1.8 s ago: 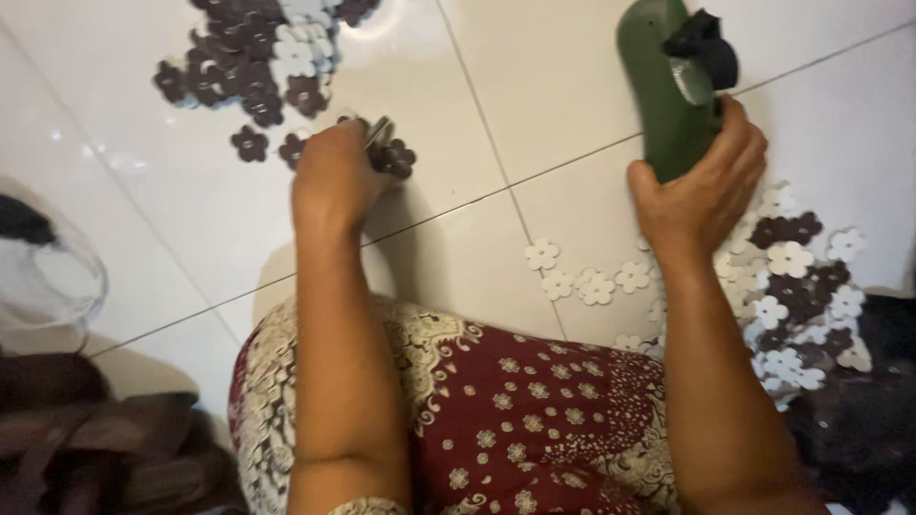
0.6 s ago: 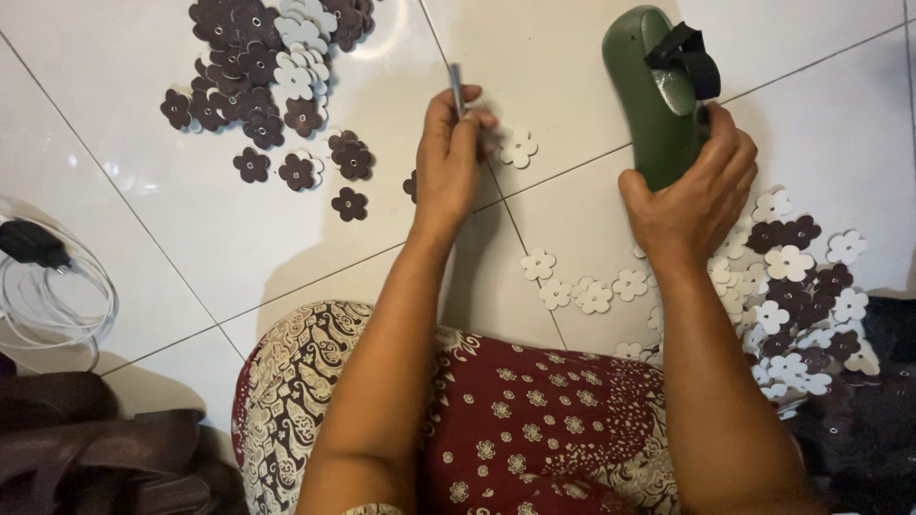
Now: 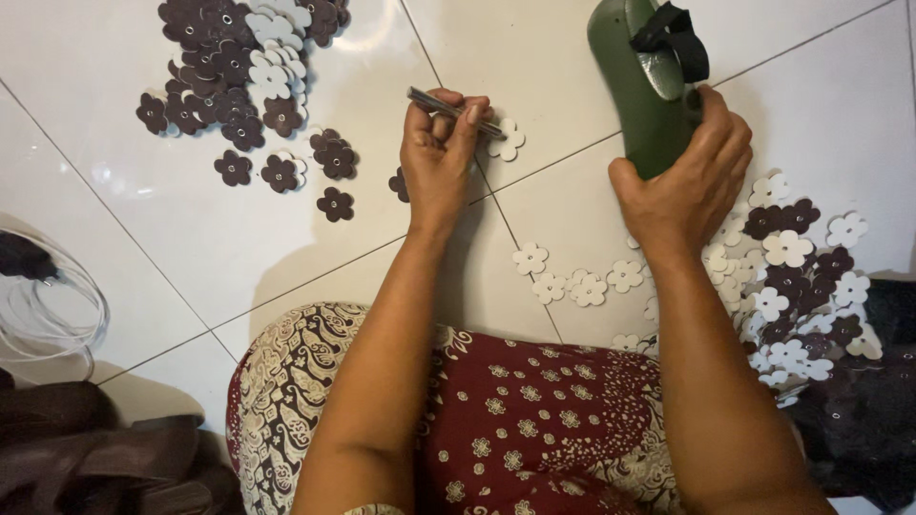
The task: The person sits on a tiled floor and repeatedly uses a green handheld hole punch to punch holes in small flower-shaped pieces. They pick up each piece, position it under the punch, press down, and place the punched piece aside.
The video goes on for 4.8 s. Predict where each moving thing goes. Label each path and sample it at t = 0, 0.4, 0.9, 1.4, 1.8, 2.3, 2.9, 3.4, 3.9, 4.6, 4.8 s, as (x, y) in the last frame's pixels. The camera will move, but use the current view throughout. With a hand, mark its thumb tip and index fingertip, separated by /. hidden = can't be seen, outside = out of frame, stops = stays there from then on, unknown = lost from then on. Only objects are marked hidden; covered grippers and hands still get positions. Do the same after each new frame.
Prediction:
green shoe-shaped block with black strap: (644, 89) (644, 89) (643, 90) (637, 90) (593, 128) (592, 124) (654, 81) (653, 85) stops
metal punch rod: (454, 113) (464, 114) (468, 116) (513, 133) (519, 127) (513, 123) (505, 118) (403, 149) (393, 160) (438, 125) (439, 130)
brown and white flower cutout: (401, 183) (401, 183) (401, 183) (401, 183) (401, 183) (401, 183) (401, 183) (401, 183) (401, 183) (457, 147) (460, 149)
left hand: (473, 110)/(458, 96) (485, 117)/(471, 103) (492, 119)/(481, 109) (517, 137)/(518, 116) (523, 134)/(520, 104) (514, 137)/(514, 112) (525, 148)/(506, 132) (425, 187)/(403, 166) (415, 186)/(398, 173) (474, 166)/(436, 139) (470, 160)/(442, 140)
right hand: (636, 167)/(707, 98) (637, 169)/(707, 98) (638, 170)/(709, 99) (623, 183)/(693, 102) (621, 214)/(670, 115) (603, 213)/(656, 129) (637, 169)/(718, 91) (645, 171)/(715, 97) (642, 170)/(712, 99) stops

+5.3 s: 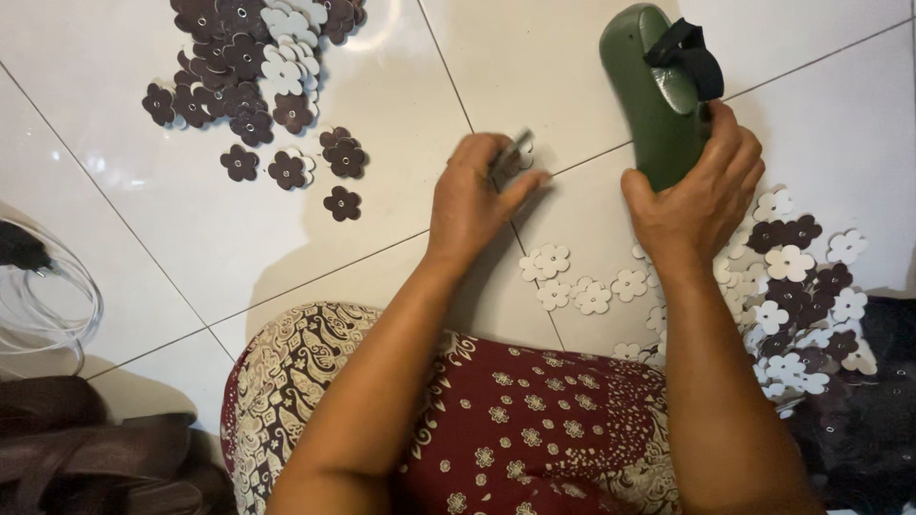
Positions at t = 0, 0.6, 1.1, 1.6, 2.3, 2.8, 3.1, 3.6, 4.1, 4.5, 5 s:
green shoe-shaped block with black strap: (657, 97) (657, 101) (655, 105) (654, 105) (654, 108) (672, 104) (581, 166) (575, 158) (658, 102) stops
metal punch rod: (511, 152) (474, 126) (481, 128) (485, 131) (494, 136) (535, 153) (524, 143) (507, 127) (490, 111) (519, 138) (363, 85)
brown and white flower cutout: (522, 149) (523, 154) (523, 154) (523, 154) (523, 154) (523, 154) (523, 154) (523, 154) (523, 154) (532, 161) (569, 245)
left hand: (531, 168)/(507, 149) (480, 130)/(474, 109) (490, 133)/(482, 112) (492, 137)/(487, 115) (506, 145)/(501, 121) (529, 165)/(537, 140) (525, 173)/(529, 144) (524, 171)/(527, 143) (509, 137)/(488, 109) (539, 169)/(522, 147) (394, 121)/(368, 101)
right hand: (645, 180)/(717, 113) (646, 182)/(718, 116) (646, 183)/(717, 118) (647, 183)/(717, 116) (649, 188)/(718, 117) (627, 212)/(699, 133) (613, 248)/(650, 154) (607, 247)/(652, 151) (642, 179)/(715, 113) (647, 182)/(718, 111) (651, 181)/(718, 117)

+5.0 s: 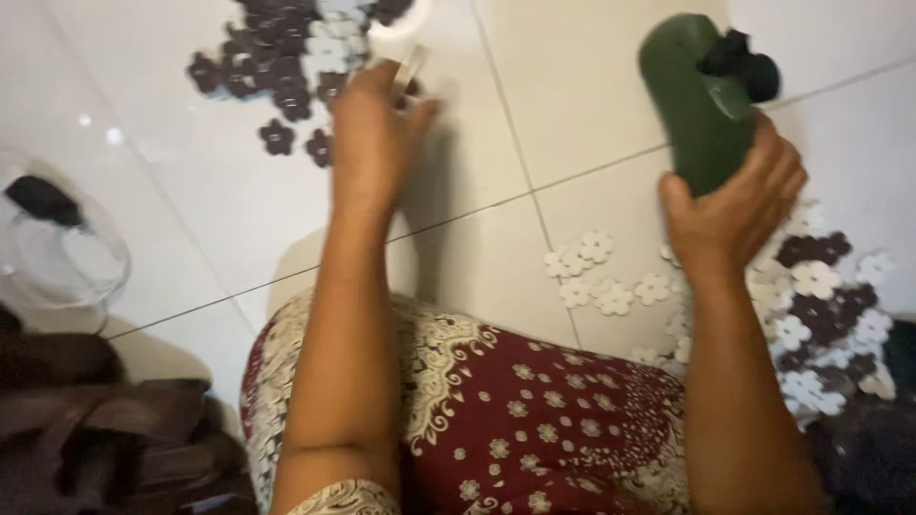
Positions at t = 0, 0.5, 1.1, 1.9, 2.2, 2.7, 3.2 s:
metal punch rod: (408, 70) (365, 106) (437, 97) (480, 112) (543, 122) (529, 135) (519, 103)
brown and white flower cutout: (386, 142) (388, 141) (488, 140) (517, 151) (575, 132) stops
brown and white flower cutout: hidden hidden (486, 127) hidden hidden (528, 165) (513, 113)
left hand: (434, 108)/(411, 86) (395, 147)/(356, 118) (456, 129)/(438, 107) (484, 134)/(478, 114) (569, 141)/(553, 124) (534, 175)/(518, 141) (528, 114)/(511, 98)

